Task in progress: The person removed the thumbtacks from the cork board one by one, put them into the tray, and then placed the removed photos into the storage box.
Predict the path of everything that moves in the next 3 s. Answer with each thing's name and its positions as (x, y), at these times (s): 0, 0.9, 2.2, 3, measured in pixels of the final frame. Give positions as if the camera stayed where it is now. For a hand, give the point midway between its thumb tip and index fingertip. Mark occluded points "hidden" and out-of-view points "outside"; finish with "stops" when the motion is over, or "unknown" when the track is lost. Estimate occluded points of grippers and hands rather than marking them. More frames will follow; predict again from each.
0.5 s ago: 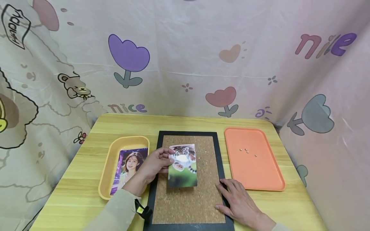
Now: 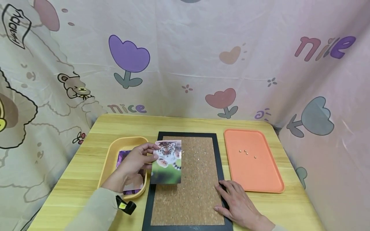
tiger photo: (167, 162) (126, 157) (132, 168) hidden
left hand: (154, 153) (113, 149) (120, 159) unknown

